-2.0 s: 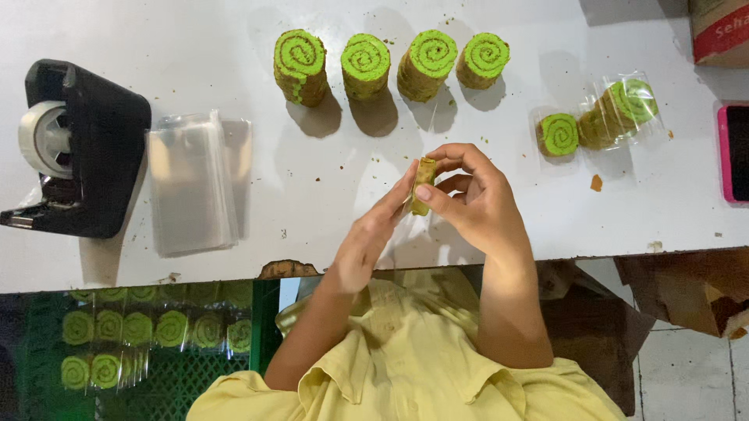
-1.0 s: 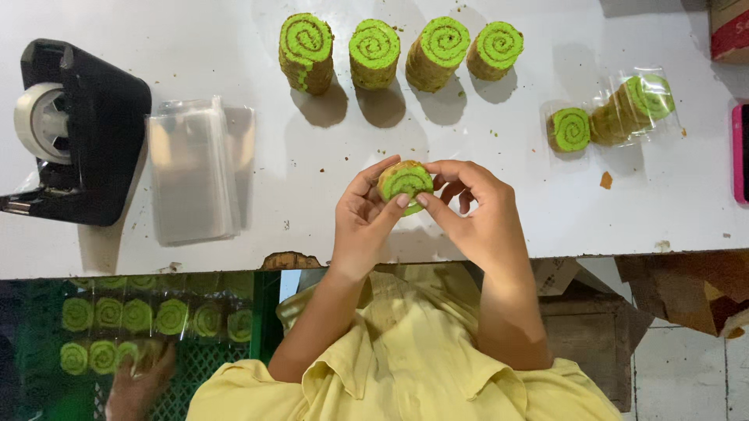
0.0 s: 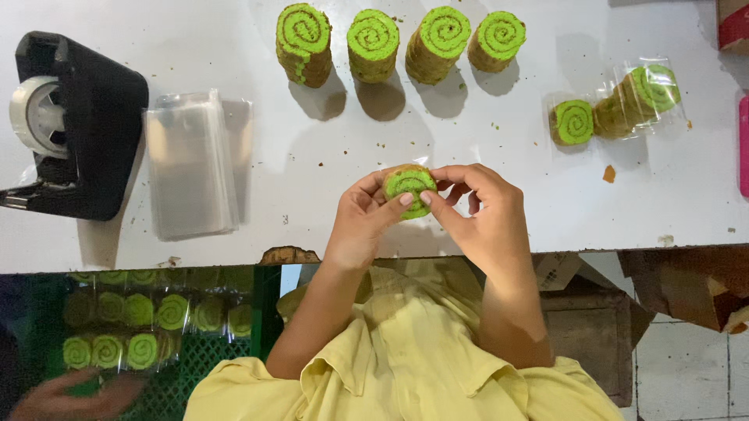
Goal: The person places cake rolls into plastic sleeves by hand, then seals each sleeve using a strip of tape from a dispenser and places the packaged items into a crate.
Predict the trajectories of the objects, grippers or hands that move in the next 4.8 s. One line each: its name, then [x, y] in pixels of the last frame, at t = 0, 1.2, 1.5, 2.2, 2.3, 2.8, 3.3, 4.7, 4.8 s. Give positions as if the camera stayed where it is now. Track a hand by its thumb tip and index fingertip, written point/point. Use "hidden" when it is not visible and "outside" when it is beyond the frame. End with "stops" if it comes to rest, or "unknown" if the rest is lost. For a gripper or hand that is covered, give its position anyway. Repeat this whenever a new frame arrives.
green cake roll slice in clear sleeve: [408, 191] [413, 201] [412, 200] [411, 199] [416, 195] [419, 191] [418, 189] [274, 218] [273, 219]
left hand: [415, 192]/[409, 174] [419, 211]/[406, 168] [419, 211]/[407, 166] [410, 206]/[394, 155] [410, 208]/[395, 163] [406, 196]/[400, 178] [412, 200]/[399, 177] [19, 174]/[33, 175] [23, 175]/[38, 177]
right hand: [424, 194]/[432, 176] [421, 203]/[429, 212] [416, 213]/[427, 212] [417, 209]/[428, 194] [422, 206]/[433, 192] [425, 202]/[435, 185] [424, 202]/[435, 183] [283, 226]/[281, 211] [281, 226]/[280, 212]

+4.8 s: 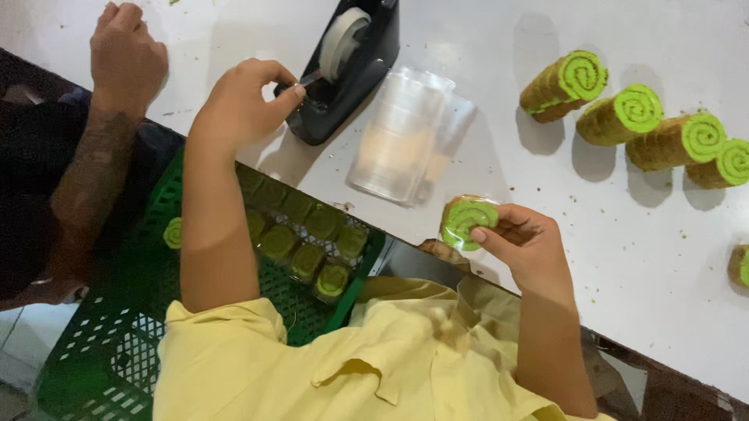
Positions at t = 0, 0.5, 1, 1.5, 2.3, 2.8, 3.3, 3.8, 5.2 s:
green cake roll slice in clear sleeve: [469, 222] [464, 219] [468, 218] [478, 218] [503, 236] [588, 290] [627, 318] [652, 316] outside
strip of clear tape: [308, 80] [307, 85] [292, 98] [289, 100] [453, 261] [579, 305] hidden hidden hidden
left hand: [300, 85]/[296, 89] [298, 76]/[299, 92] [289, 101]/[285, 122] [288, 105]/[285, 123] [452, 268]/[462, 261] [578, 302]/[618, 240] [612, 322]/[631, 260] [660, 334]/[649, 310] outside
right hand: [475, 232]/[478, 219] [469, 230]/[470, 221] [472, 228]/[476, 219] [483, 230]/[485, 221] [510, 250]/[515, 239] [590, 305]/[593, 292] [636, 338]/[642, 326] [673, 321]/[660, 309] outside

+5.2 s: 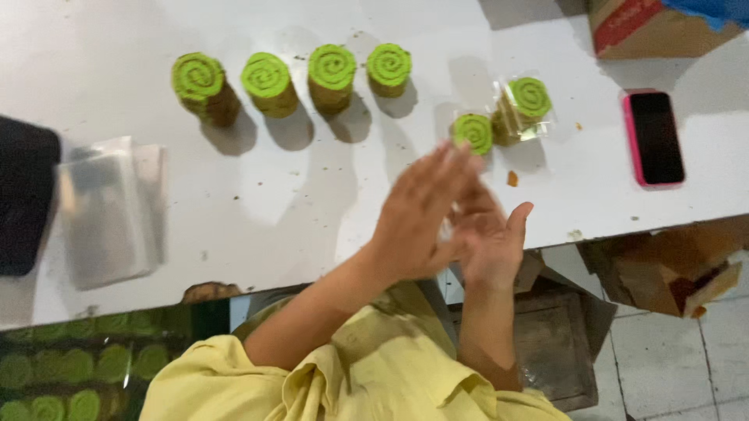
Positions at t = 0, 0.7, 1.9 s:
clear plastic sleeve: hidden [111, 216] [321, 273]
left hand: [477, 244]/[471, 158] [125, 252]/[106, 231] [295, 266]/[330, 243]
right hand: [526, 206]/[469, 175] [338, 232]/[260, 278] [356, 263]/[362, 251]

